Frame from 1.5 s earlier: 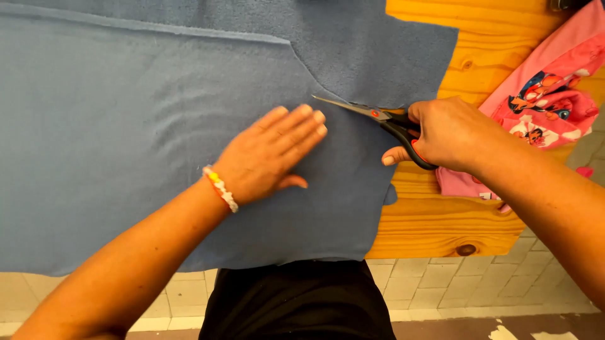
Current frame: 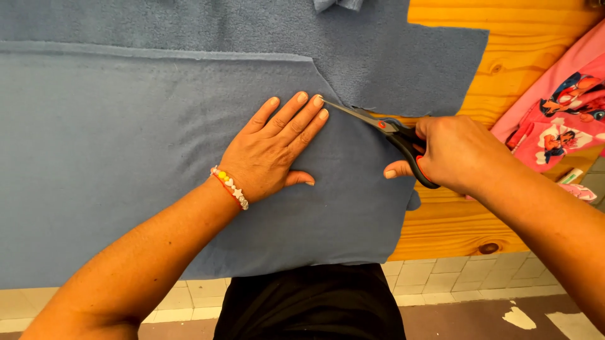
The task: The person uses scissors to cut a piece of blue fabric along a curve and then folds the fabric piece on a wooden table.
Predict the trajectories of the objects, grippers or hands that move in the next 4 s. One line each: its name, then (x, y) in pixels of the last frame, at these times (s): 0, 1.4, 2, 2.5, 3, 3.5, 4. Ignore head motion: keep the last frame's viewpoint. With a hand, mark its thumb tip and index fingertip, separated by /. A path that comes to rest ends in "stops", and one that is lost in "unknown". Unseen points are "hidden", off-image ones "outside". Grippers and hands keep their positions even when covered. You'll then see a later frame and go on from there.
black and red scissors: (390, 129) (362, 128) (353, 122) (345, 112) (339, 102) (337, 99) (359, 97)
blue fabric garment piece: (175, 161) (164, 160) (157, 161) (154, 161) (153, 162) (154, 164) (150, 159)
left hand: (314, 182)/(326, 113) (316, 181)/(330, 112) (318, 182)/(330, 112) (316, 182)/(329, 112) (316, 183)/(329, 112) (315, 183)/(329, 111) (309, 177)/(313, 95)
right hand: (382, 175)/(431, 157) (344, 167)/(394, 168) (332, 164)/(384, 163) (325, 156)/(372, 159) (319, 146)/(361, 155) (316, 139)/(358, 150) (348, 145)/(389, 138)

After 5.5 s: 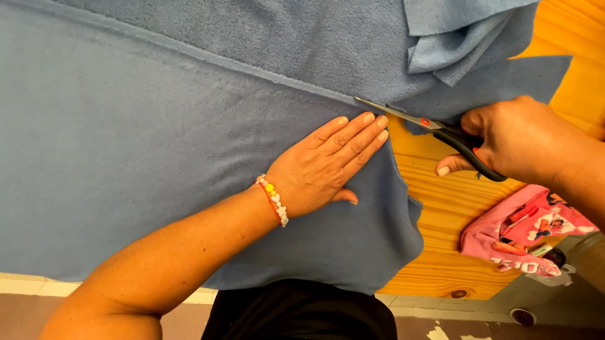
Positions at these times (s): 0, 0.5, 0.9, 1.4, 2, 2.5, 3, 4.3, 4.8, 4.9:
black and red scissors: (434, 127) (424, 123) (422, 123) (414, 119) (400, 116) (386, 115) (371, 109) (341, 96) (326, 92) (326, 93)
blue fabric garment piece: (189, 161) (186, 160) (183, 161) (177, 159) (170, 162) (167, 163) (159, 160) (144, 162) (135, 165) (129, 165)
left hand: (354, 199)/(386, 134) (353, 201)/(387, 138) (353, 201)/(387, 138) (294, 187)/(296, 104) (293, 185)/(296, 104) (294, 184)/(295, 108) (294, 184)/(296, 116) (290, 186)/(293, 114) (284, 194)/(284, 121) (267, 194)/(253, 119)
right hand: (437, 175)/(488, 154) (429, 174)/(477, 144) (428, 171)/(472, 144) (420, 165)/(472, 143) (403, 167)/(460, 141) (390, 165)/(451, 134) (373, 160)/(436, 130) (344, 152)/(399, 121) (333, 147)/(384, 119) (330, 153)/(380, 121)

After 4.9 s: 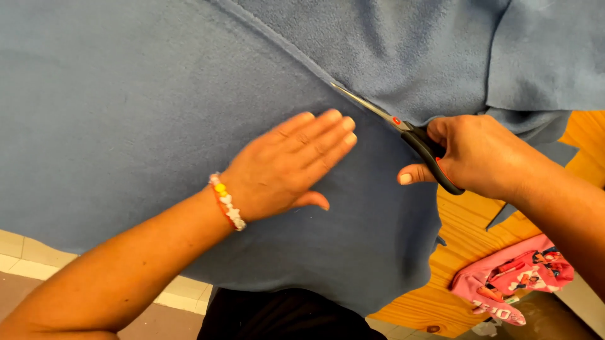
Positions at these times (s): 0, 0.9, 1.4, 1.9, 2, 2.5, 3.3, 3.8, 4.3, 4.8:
black and red scissors: (405, 128) (395, 120) (381, 113) (371, 105) (370, 104) (363, 99) (361, 102) (352, 98) (343, 88) (332, 83)
blue fabric garment piece: (213, 148) (204, 144) (201, 145) (195, 146) (192, 148) (177, 174) (134, 113) stops
left hand: (327, 204)/(351, 136) (291, 168)/(299, 81) (291, 168)/(299, 80) (293, 169)/(298, 80) (293, 169)/(297, 81) (294, 168)/(296, 84) (291, 168)/(297, 80) (287, 170)/(297, 80) (183, 124)/outside (184, 124)/outside
right hand: (395, 180)/(448, 164) (388, 167)/(449, 155) (373, 164)/(435, 148) (361, 160)/(422, 141) (362, 155)/(425, 140) (358, 156)/(407, 140) (349, 156)/(407, 130) (340, 148)/(401, 128) (333, 143)/(399, 114) (322, 141)/(379, 112)

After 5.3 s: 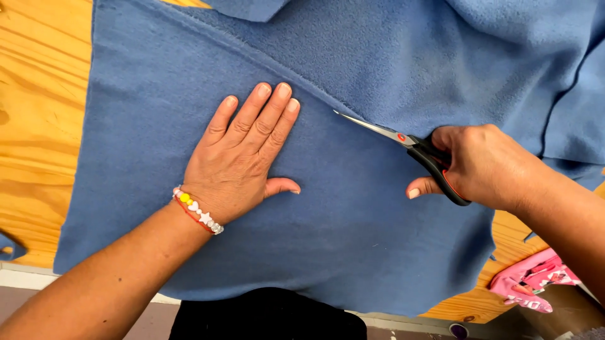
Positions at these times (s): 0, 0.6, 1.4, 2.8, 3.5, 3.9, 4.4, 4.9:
black and red scissors: (409, 144) (399, 138) (384, 132) (359, 110) (334, 97) (322, 88) (303, 81) (290, 68)
blue fabric garment piece: (272, 189) (271, 186) (269, 186) (258, 185) (249, 182) (246, 179) (243, 182) (248, 178)
left hand: (301, 191)/(297, 104) (299, 190)/(297, 104) (297, 190)/(296, 103) (259, 173)/(216, 71) (242, 161)/(192, 57) (241, 161)/(193, 57) (241, 162)/(192, 57) (248, 161)/(196, 56)
right hand: (406, 195)/(453, 168) (393, 188)/(445, 167) (379, 185)/(430, 162) (359, 163)/(417, 140) (335, 158)/(396, 128) (326, 155)/(387, 119) (306, 146)/(370, 112) (295, 137)/(359, 103)

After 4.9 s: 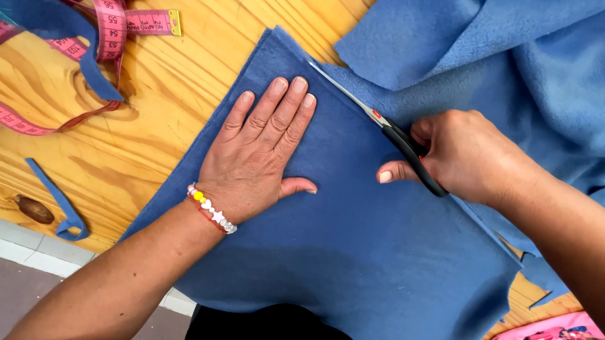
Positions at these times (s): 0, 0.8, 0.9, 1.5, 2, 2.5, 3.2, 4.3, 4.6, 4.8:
black and red scissors: (384, 123) (380, 121) (387, 124) (383, 115) (379, 111) (378, 107) (383, 105) (378, 114) (373, 114) (370, 111)
left hand: (317, 192)/(312, 99) (278, 68)/(281, 9) (289, 67)/(282, 38) (272, 58)/(288, 62) (264, 60)/(275, 64) (259, 60)/(271, 65) (287, 65)/(250, 10) (308, 102)/(307, 104) (304, 104)/(315, 91) (305, 102)/(315, 90)
right hand: (373, 182)/(440, 167) (373, 181)/(429, 167) (378, 185)/(433, 170) (375, 175)/(432, 163) (369, 171)/(431, 157) (369, 168)/(432, 152) (375, 153)/(440, 144) (370, 171)/(428, 137) (368, 166)/(429, 136) (365, 167)/(425, 134)

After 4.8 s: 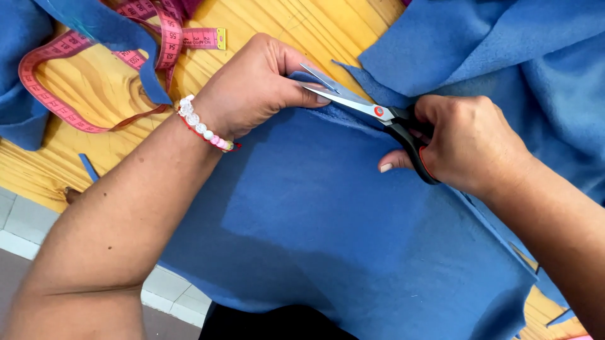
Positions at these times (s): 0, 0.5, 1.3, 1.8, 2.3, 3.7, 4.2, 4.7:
black and red scissors: (388, 117) (374, 113) (541, 249) outside outside stops
blue fabric garment piece: (333, 217) (334, 221) (341, 219) (341, 219) (341, 219) (392, 161) (322, 226) (330, 247)
left hand: (331, 105)/(340, 94) (333, 105)/(341, 92) (269, 27)/(273, 11) unknown
right hand: (381, 169)/(440, 138) (366, 167)/(426, 138) (479, 276)/(501, 254) outside (476, 319)/(485, 318) outside outside outside

